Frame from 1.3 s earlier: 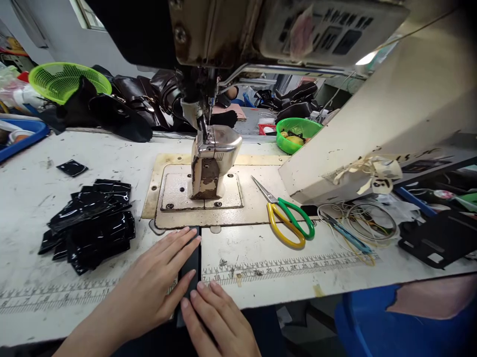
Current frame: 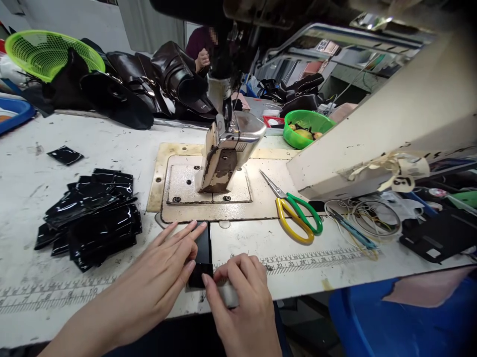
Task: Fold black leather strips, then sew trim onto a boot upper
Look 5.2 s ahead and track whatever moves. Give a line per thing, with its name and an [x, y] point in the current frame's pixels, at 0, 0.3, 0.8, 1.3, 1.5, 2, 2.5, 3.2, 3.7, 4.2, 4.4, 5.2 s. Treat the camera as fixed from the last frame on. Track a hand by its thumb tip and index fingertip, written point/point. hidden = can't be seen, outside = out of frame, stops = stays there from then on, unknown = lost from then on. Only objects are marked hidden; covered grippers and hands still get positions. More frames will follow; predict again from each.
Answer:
black patent leather strip: [201, 256] [201, 256] [202, 256] [201, 254] [202, 255] [198, 256] [192, 317] [205, 314] [209, 307] [208, 305] [208, 304] [207, 299]
left hand: [190, 268]/[207, 231] [190, 269]/[207, 234] [191, 268]/[206, 240] [194, 265]/[208, 237] [192, 265]/[207, 238] [172, 262]/[197, 242] [143, 355]/[162, 318] [182, 354]/[194, 334] [177, 354]/[203, 321] [182, 356]/[205, 318] outside/[205, 317] [179, 343]/[206, 318]
right hand: [215, 272]/[217, 286] [215, 268]/[218, 285] [214, 265]/[219, 283] [214, 292]/[199, 279] [186, 315]/[194, 276] [191, 320]/[193, 285] [224, 333]/[209, 301] [224, 330]/[210, 300] [229, 329]/[210, 301] [229, 330]/[211, 302] [230, 330]/[211, 302] [227, 326]/[207, 307]

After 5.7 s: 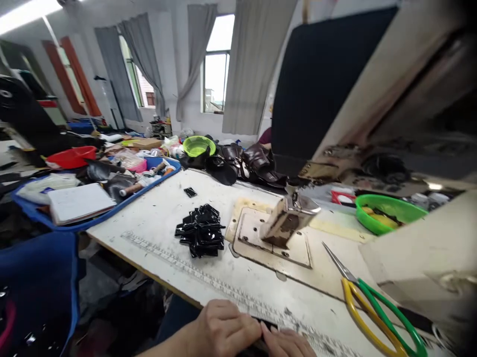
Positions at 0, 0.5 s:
black patent leather strip: [265, 325] [221, 213]
left hand: [252, 342]/[263, 335] [186, 183]/[182, 179]

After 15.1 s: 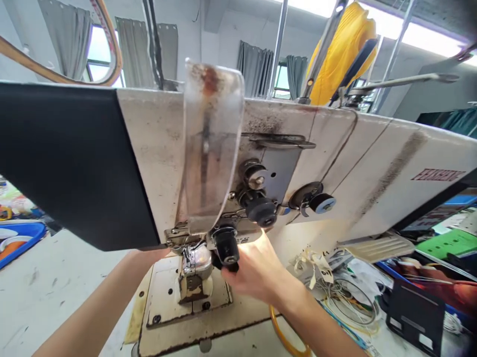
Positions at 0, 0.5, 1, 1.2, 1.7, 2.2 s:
black leather boot upper: [222, 260] [203, 276] [211, 295] [207, 303] [207, 295] [207, 294]
right hand: [226, 264]/[225, 263] [219, 319]/[201, 256] [222, 331]/[198, 263] [210, 348]/[197, 265] [228, 309]/[202, 255] [226, 308]/[200, 249]

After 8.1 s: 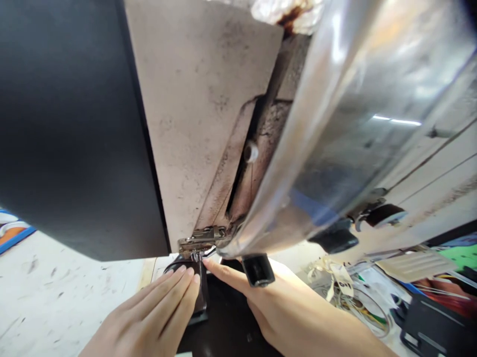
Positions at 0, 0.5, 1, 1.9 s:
black leather boot upper: [227, 317] [228, 305] [212, 324] [199, 319]
left hand: [169, 318]/[199, 287] [162, 295]/[198, 284] [176, 305]/[194, 291] [159, 300]/[194, 275]

